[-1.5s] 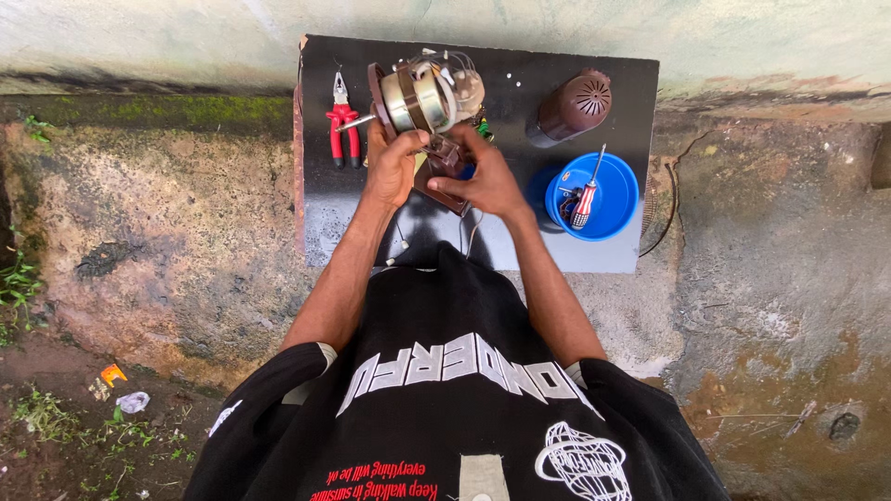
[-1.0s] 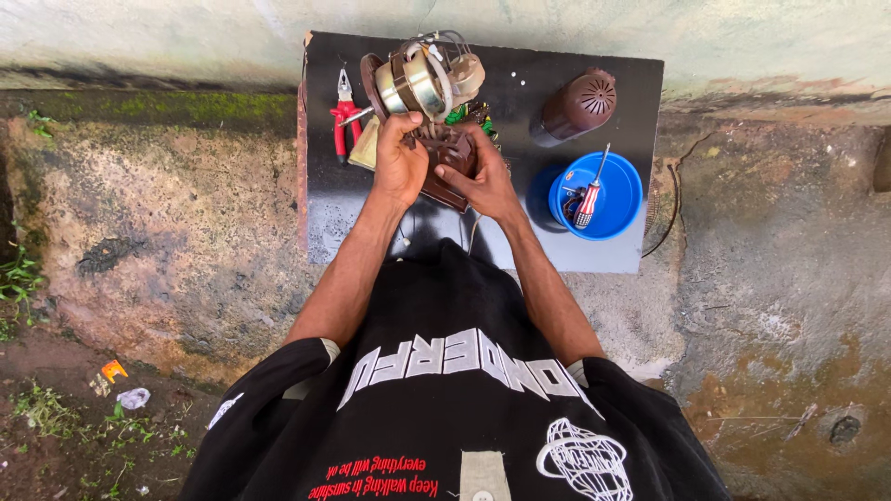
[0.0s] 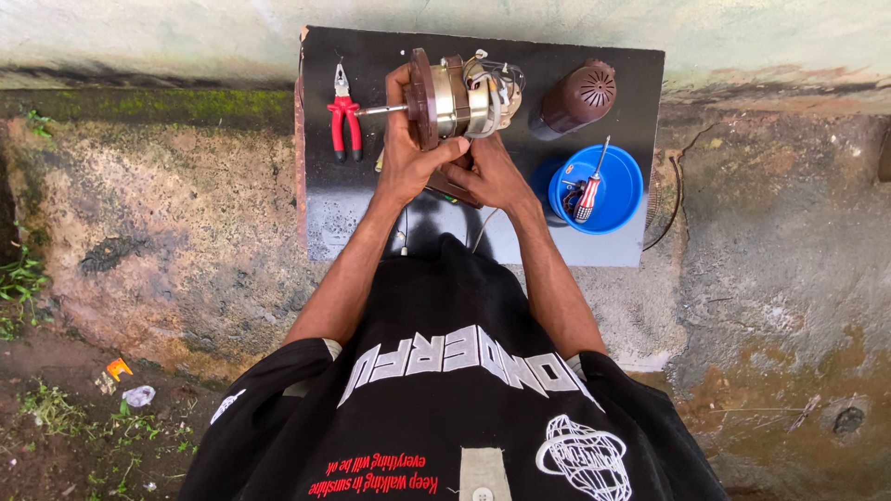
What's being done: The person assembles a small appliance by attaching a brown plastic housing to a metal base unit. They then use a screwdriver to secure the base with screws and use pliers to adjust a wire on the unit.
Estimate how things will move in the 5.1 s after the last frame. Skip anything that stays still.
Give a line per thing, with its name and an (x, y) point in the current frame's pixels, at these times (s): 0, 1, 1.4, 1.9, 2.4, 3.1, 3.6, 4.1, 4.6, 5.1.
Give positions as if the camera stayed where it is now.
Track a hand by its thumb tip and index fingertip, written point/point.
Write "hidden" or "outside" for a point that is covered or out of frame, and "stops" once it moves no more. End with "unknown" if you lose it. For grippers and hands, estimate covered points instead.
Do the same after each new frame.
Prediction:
fan motor unit with brown and gold base: (457, 100) (437, 96) (434, 101) (448, 120) (452, 117) (455, 116) (446, 122) (433, 126) (439, 123) (430, 125)
brown plastic motor housing: (576, 97) (576, 97) (576, 97) (576, 97) (609, 77) (590, 62) (528, 99) (493, 102) (497, 101) (488, 106)
left hand: (464, 142)/(422, 67) (447, 124)/(408, 76) (450, 126)/(406, 80) (468, 156)/(424, 93) (459, 154)/(424, 86) (456, 154)/(417, 84) (461, 160)/(421, 87) (463, 164)/(421, 84) (463, 164)/(426, 86) (460, 162)/(433, 76)
right hand: (443, 168)/(450, 152) (443, 155)/(452, 111) (446, 152)/(460, 116) (455, 146)/(463, 119) (540, 111)/(575, 77) (627, 51)/(608, 48) (569, 58)/(534, 93) (518, 96)/(521, 72) (522, 89)/(520, 69) (511, 110)/(520, 66)

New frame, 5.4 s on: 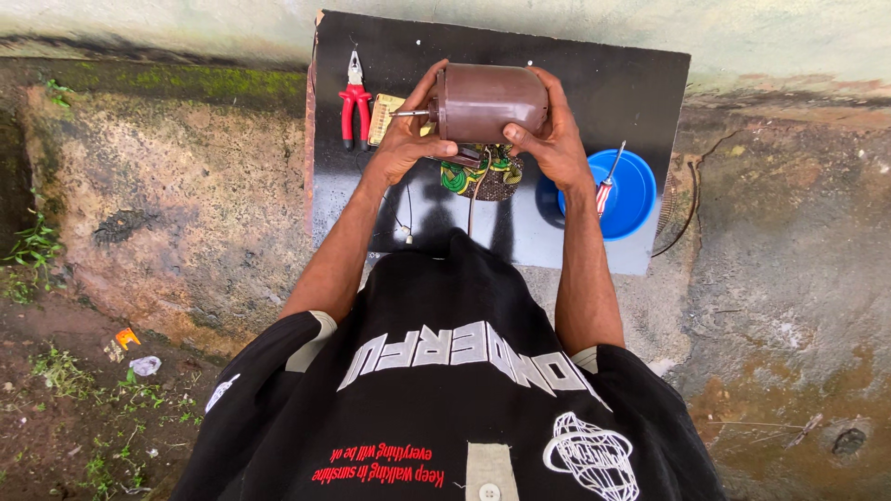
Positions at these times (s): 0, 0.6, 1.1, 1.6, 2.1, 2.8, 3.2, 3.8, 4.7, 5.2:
fan motor unit with brown and gold base: (432, 114) (430, 117) (422, 123) (438, 117) (447, 105) (428, 103) (427, 107) (421, 112) (451, 140) (447, 120)
brown plastic motor housing: (493, 103) (495, 105) (497, 101) (504, 100) (497, 96) (479, 91) (483, 86) (480, 95) (480, 87) (477, 51)
left hand: (455, 156)/(440, 64) (456, 165)/(435, 63) (446, 166)/(437, 68) (447, 164)/(440, 66) (456, 154)/(443, 51) (444, 150)/(438, 46) (444, 148)/(437, 49) (441, 149)/(432, 53) (444, 144)/(428, 38) (430, 78)/(427, 43)
right hand: (501, 130)/(528, 68) (501, 133)/(528, 62) (497, 128)/(522, 61) (515, 121)/(536, 57) (516, 114)/(545, 54) (500, 112)/(525, 52) (501, 108)/(516, 41) (485, 129)/(501, 48) (489, 108)/(519, 34) (492, 55)/(516, 27)

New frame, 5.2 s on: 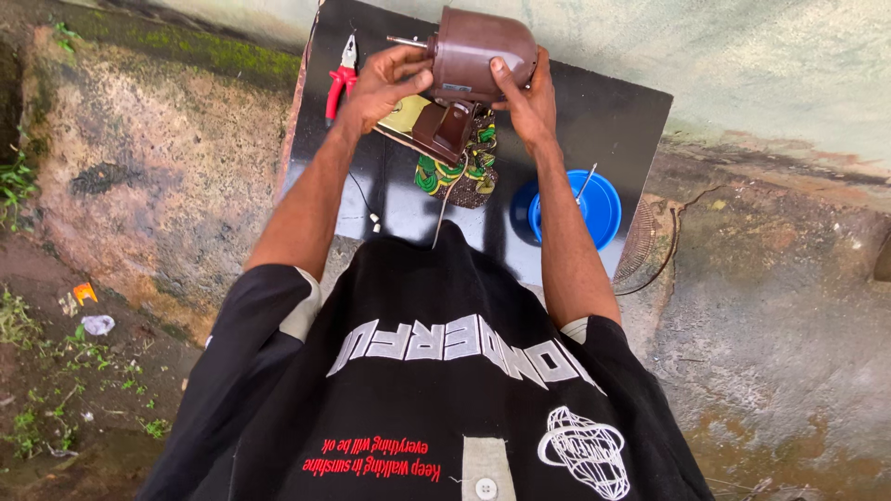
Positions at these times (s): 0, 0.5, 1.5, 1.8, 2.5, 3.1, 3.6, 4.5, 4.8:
fan motor unit with brown and gold base: (445, 122) (442, 131) (451, 153) (432, 152) (365, 149) (406, 196) (409, 203) (454, 216) (453, 219)
brown plastic motor housing: (483, 56) (494, 47) (486, 68) (481, 74) (496, 101) (475, 127) (482, 116) (466, 86) (467, 88)
left hand: (434, 79)/(435, 47) (438, 45)/(434, 18) (422, 58)/(461, 54) (445, 80)/(437, 33) (495, 163)/(457, 76) (451, 188)/(479, 66) (466, 186)/(472, 63) (454, 133)/(444, 74) (457, 131)/(445, 74)
right hand: (497, 64)/(522, 45) (479, 88)/(532, 39) (488, 93)/(534, 40) (482, 104)/(530, 44) (490, 123)/(517, 93) (469, 185)/(503, 84) (493, 161)/(506, 76) (469, 130)/(493, 82) (455, 151)/(479, 95)

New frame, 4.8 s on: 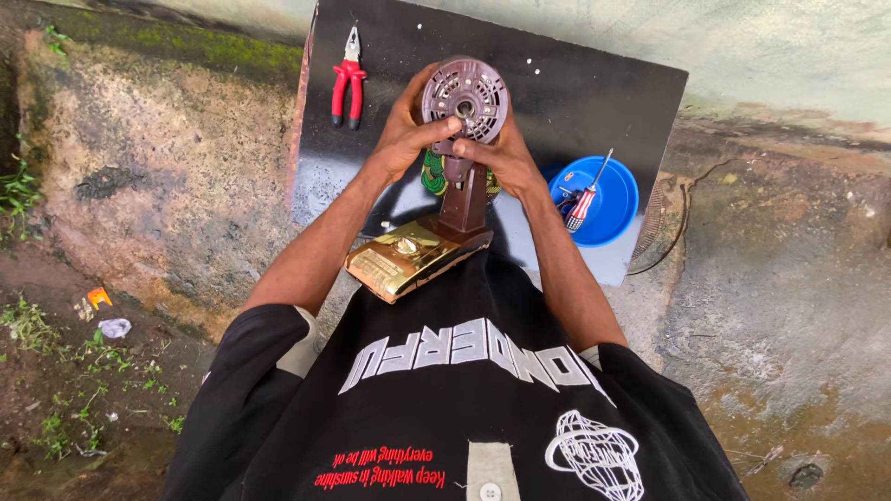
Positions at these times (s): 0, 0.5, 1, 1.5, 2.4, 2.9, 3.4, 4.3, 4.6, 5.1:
fan motor unit with brown and gold base: (457, 216) (462, 214) (463, 212) (463, 198) (447, 137) (436, 127) (437, 130) (441, 135) (446, 138) (480, 140)
brown plastic motor housing: (466, 78) (468, 66) (471, 60) (504, 65) (485, 84) (496, 79) (493, 82) (489, 87) (490, 94) (514, 85)
left hand: (458, 125)/(442, 63) (466, 160)/(432, 51) (468, 171)/(427, 44) (476, 151)/(451, 59) (425, 107)/(423, 105) (405, 92)/(403, 96) (405, 73)/(397, 116) (420, 90)/(420, 110) (424, 90)/(421, 113) (497, 67)/(461, 34)
right hand: (456, 146)/(478, 83) (471, 133)/(486, 72) (468, 138)/(501, 62) (467, 133)/(549, 51) (498, 101)/(534, 48) (506, 94)/(540, 50) (504, 98)/(537, 55) (494, 113)/(539, 51) (492, 123)/(533, 58) (584, 54)/(544, 30)

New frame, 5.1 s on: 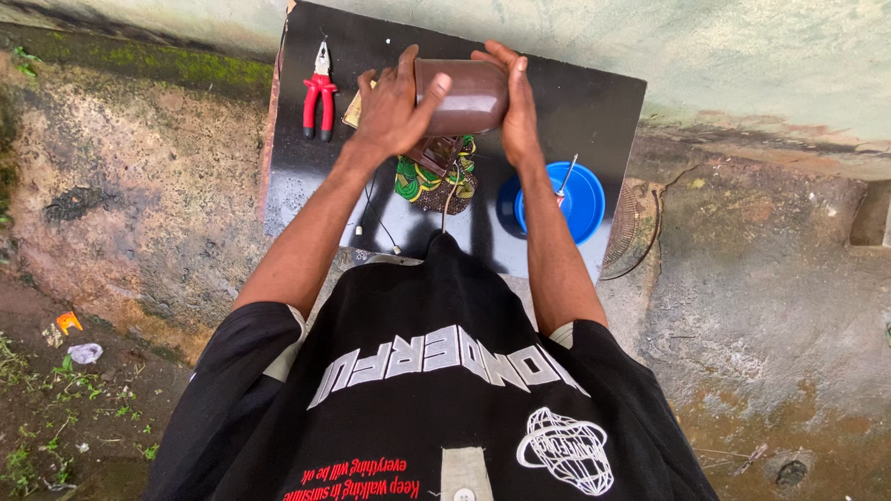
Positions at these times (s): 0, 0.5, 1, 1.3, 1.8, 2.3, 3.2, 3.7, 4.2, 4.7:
fan motor unit with brown and gold base: (434, 150) (416, 150) (427, 138) (422, 137) (420, 144) (411, 153) (390, 57) (375, 95) (378, 42) (373, 39)
brown plastic motor housing: (464, 96) (439, 99) (427, 66) (425, 59) (419, 50) (379, 32) (351, 83) (322, 94) (285, 48) (262, 42)
green patterned cloth: (436, 180) (436, 180) (436, 180) (436, 180) (436, 180) (435, 168) (435, 155) (483, 110) (428, 107) (446, 126)
left hand: (445, 80)/(410, 48) (395, 67)/(390, 45) (442, 147)/(417, 100) (444, 138)/(422, 96) (437, 139)/(417, 94) (412, 150)/(423, 124) (378, 118)/(350, 91) (375, 143)/(352, 124) (377, 107)/(357, 67) (372, 105)/(351, 59)
right hand: (526, 66)/(491, 44) (438, 143)/(458, 72) (430, 98)/(461, 60) (420, 78)/(458, 56) (425, 90)/(468, 44) (425, 113)/(433, 66) (439, 185)/(427, 158) (490, 124)/(515, 100) (420, 133)/(415, 110) (442, 158)/(444, 134)

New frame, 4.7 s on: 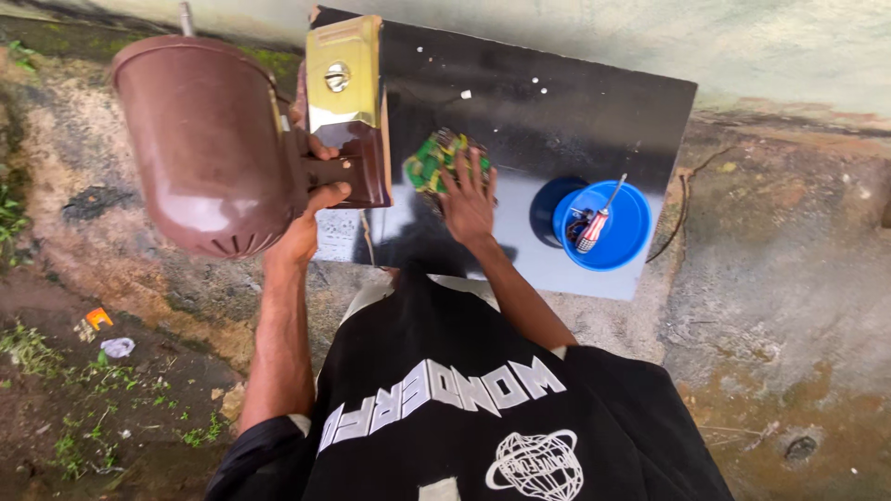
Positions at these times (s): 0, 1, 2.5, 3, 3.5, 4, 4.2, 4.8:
fan motor unit with brown and gold base: (345, 118) (385, 164) (401, 163) (399, 123) (386, 130) (381, 138) (383, 134) (388, 125)
brown plastic motor housing: (209, 146) (339, 190) (339, 212) (395, 196) (404, 198) (404, 201) (407, 197) (411, 183)
green patterned cloth: (443, 164) (460, 170) (480, 128) (497, 156) (483, 188) (479, 201) stops
pair of small white plastic bits: (539, 85) (486, 72) (350, 66) stops
left hand: (350, 195)/(320, 147) (388, 234)/(374, 204) (390, 231)/(372, 200) (424, 217)/(410, 184) (421, 217)/(407, 179) (400, 229)/(386, 185) (393, 223)/(385, 192) (390, 221)/(386, 188)
right hand: (440, 194)/(442, 166) (485, 82)/(481, 79) (464, 137)/(464, 101) (475, 158)/(503, 124) (463, 182)/(491, 151) (452, 210)/(432, 189) (461, 212)/(430, 195) (379, 226)/(405, 205)

